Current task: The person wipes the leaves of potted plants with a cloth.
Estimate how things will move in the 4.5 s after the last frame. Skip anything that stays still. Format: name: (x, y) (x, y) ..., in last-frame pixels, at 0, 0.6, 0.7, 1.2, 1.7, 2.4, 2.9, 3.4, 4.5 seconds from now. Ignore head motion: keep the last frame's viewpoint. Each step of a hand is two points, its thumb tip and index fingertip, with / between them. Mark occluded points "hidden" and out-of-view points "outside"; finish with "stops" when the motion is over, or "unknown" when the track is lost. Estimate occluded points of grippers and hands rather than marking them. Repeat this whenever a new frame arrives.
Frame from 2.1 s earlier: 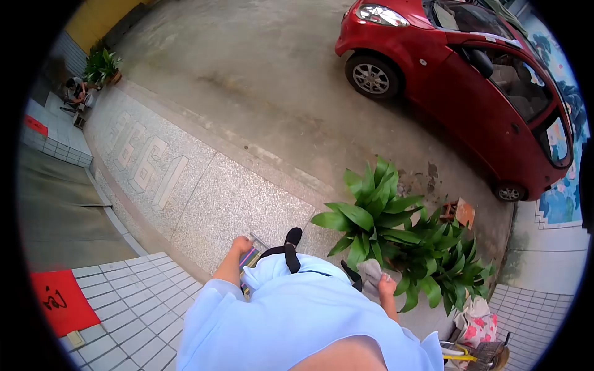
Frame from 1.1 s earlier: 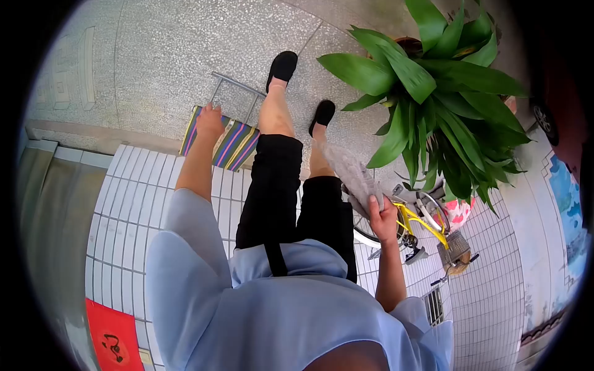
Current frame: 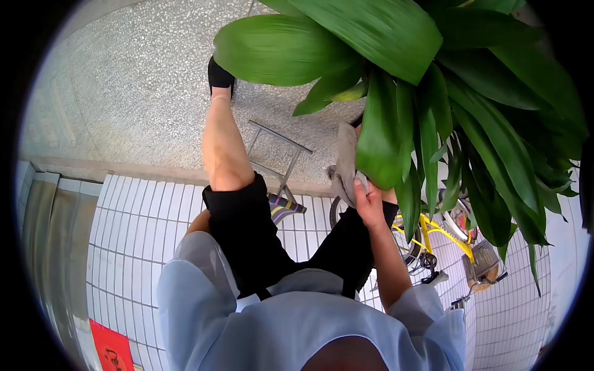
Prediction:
gray cloth: (345, 167) (341, 119) (340, 117) (339, 147) (337, 153) (352, 280) (353, 281) (364, 232) hidden
striped folding stool: (278, 190) (317, 177) stops
left hand: (234, 183)/(232, 183) (220, 163)/(219, 159) (198, 148)/(196, 143) (310, 131)/(307, 114) (289, 142)/(281, 125) (336, 277)/(364, 273) (353, 280)/(356, 280) (401, 252)/(408, 259) (308, 204)/(319, 188)
right hand: (355, 182)/(351, 176) (335, 138)/(348, 118) (331, 140)/(340, 117) (336, 160)/(332, 134) (336, 168)/(341, 137) (349, 282)/(351, 280) (358, 263)/(374, 240) (371, 239)/(373, 222) (319, 121)/(337, 102)

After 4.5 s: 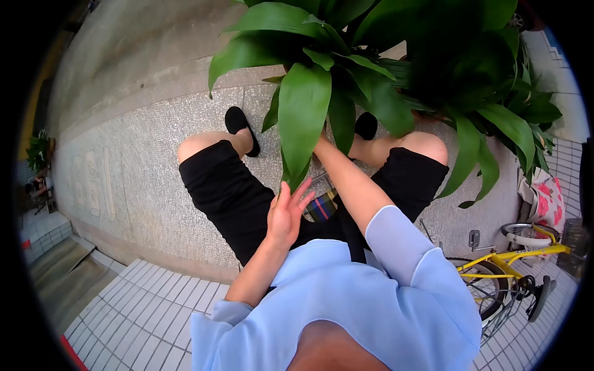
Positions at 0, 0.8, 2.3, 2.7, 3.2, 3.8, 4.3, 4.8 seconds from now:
gray cloth: hidden (310, 194) (300, 119) (300, 134) (321, 208) (325, 165) (359, 185) (383, 189)
left hand: (283, 182)/(298, 171) (298, 189)/(314, 190) (313, 200)/(317, 202) (304, 198)/(308, 202) (305, 204)/(308, 211) (313, 211)/(312, 217) (315, 202)/(304, 202) (216, 58)/(221, 70)
right hand: (289, 125)/(299, 107) (310, 186)/(311, 183) (293, 123)/(296, 107) (307, 124)/(297, 127) (315, 197)/(311, 183) (321, 150)/(319, 143) (373, 169)/(363, 159) (407, 202)/(400, 151)

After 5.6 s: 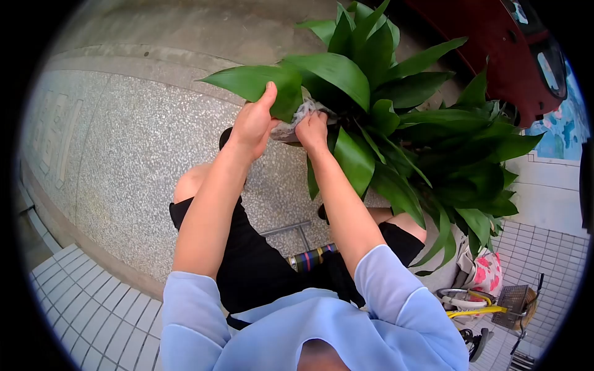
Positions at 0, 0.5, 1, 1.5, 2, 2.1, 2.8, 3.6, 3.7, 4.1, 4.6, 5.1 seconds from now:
gray cloth: (299, 118) (299, 100) (297, 97) (287, 76) (321, 164) (316, 179) (384, 204) (324, 127) (322, 140) (339, 123) (345, 106) (327, 140)
left hand: (269, 82)/(284, 83) (271, 70)/(287, 69) (239, 66)/(279, 63) (238, 63)/(299, 68) (344, 172)/(349, 121) (322, 143)/(322, 98) (344, 110)/(349, 101) (294, 75)/(324, 63) (310, 80)/(338, 72) (339, 88)/(354, 73) (332, 81)/(335, 59) (335, 81)/(360, 75)
right hand: (304, 113)/(307, 109) (296, 105)/(292, 89) (291, 104)/(296, 82) (264, 121)/(274, 78) (348, 133)/(336, 116) (350, 148)/(346, 127) (414, 202)/(414, 165) (329, 114)/(332, 104) (338, 116)/(328, 105) (359, 122)/(347, 105) (333, 119)/(333, 96) (359, 127)/(348, 102)

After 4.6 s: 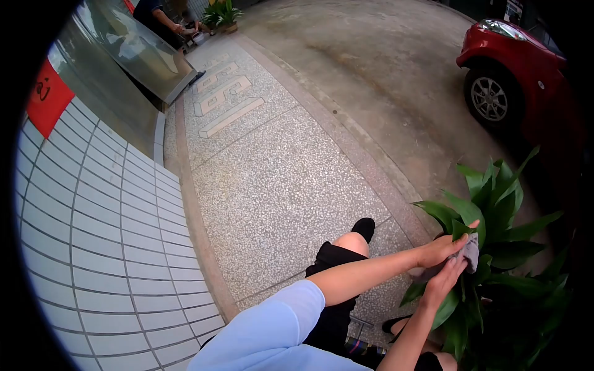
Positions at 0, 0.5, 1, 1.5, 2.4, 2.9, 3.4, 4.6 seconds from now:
gray cloth: (464, 254) (443, 271) (455, 309) (509, 302) (486, 253) (461, 264) (483, 249) (496, 258)
left hand: (467, 237)/(474, 220) (469, 238)/(483, 237) (472, 261)/(478, 260) (474, 234)/(461, 218) (481, 229)/(490, 235) (477, 223)/(484, 228) (479, 216)/(490, 224) (484, 267)/(474, 276)
right hand: (454, 259)/(461, 244) (465, 272)/(467, 252) (483, 303)/(481, 286) (510, 312)/(523, 295) (479, 261)/(491, 249) (469, 253)/(467, 247) (479, 250)/(487, 238) (489, 267)/(502, 247)

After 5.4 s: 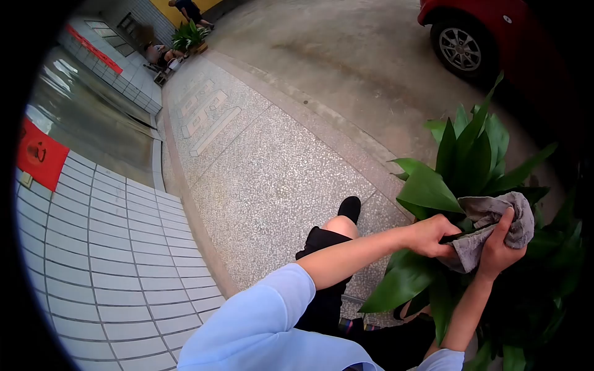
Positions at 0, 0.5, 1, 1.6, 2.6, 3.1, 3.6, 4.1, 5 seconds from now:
gray cloth: (492, 225) (538, 239) (438, 200) (511, 217) (486, 207) (481, 202) (437, 213) (449, 196) (458, 178)
left hand: (455, 258)/(458, 248) (437, 178)/(447, 185) (426, 185)/(441, 188) (445, 194)/(460, 197) (458, 181)/(453, 162) (472, 187)/(469, 189) (440, 169)/(444, 175) (442, 170)/(444, 174) (434, 160)/(458, 171)
right hand: (510, 210)/(512, 203) (550, 236)/(555, 227) (432, 213)/(447, 197) (518, 208)/(525, 205) (477, 212)/(491, 198) (468, 213)/(486, 195) (436, 210)/(440, 206) (453, 194)/(449, 183) (445, 195)/(450, 177)

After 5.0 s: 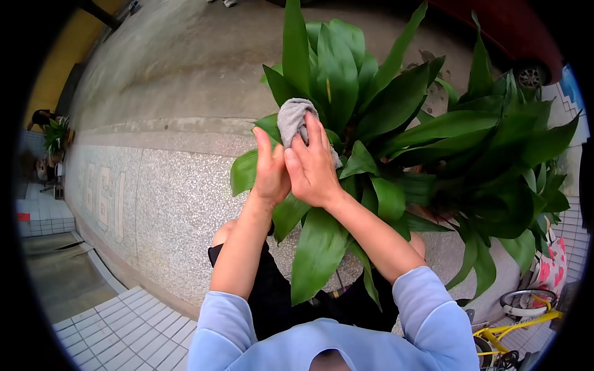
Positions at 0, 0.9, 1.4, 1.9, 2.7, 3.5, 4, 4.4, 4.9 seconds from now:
gray cloth: (297, 123) (302, 129) (322, 159) (330, 162) (350, 170) (321, 159) (290, 164) (305, 173) (326, 185)
left hand: (252, 128)/(298, 113) (266, 119)/(288, 106) (289, 131)/(315, 118) (347, 190)/(349, 154) (336, 157)/(336, 129) (263, 128)/(288, 110) (335, 181)/(351, 156) (340, 197)/(344, 164) (306, 141)/(334, 152)
right hand: (289, 154)/(288, 128) (304, 152)/(300, 131) (334, 131)/(314, 133) (342, 116)/(331, 126) (352, 144)/(346, 130) (321, 162)/(326, 150) (340, 130)/(330, 135) (338, 149)/(333, 147) (342, 158)/(336, 149)

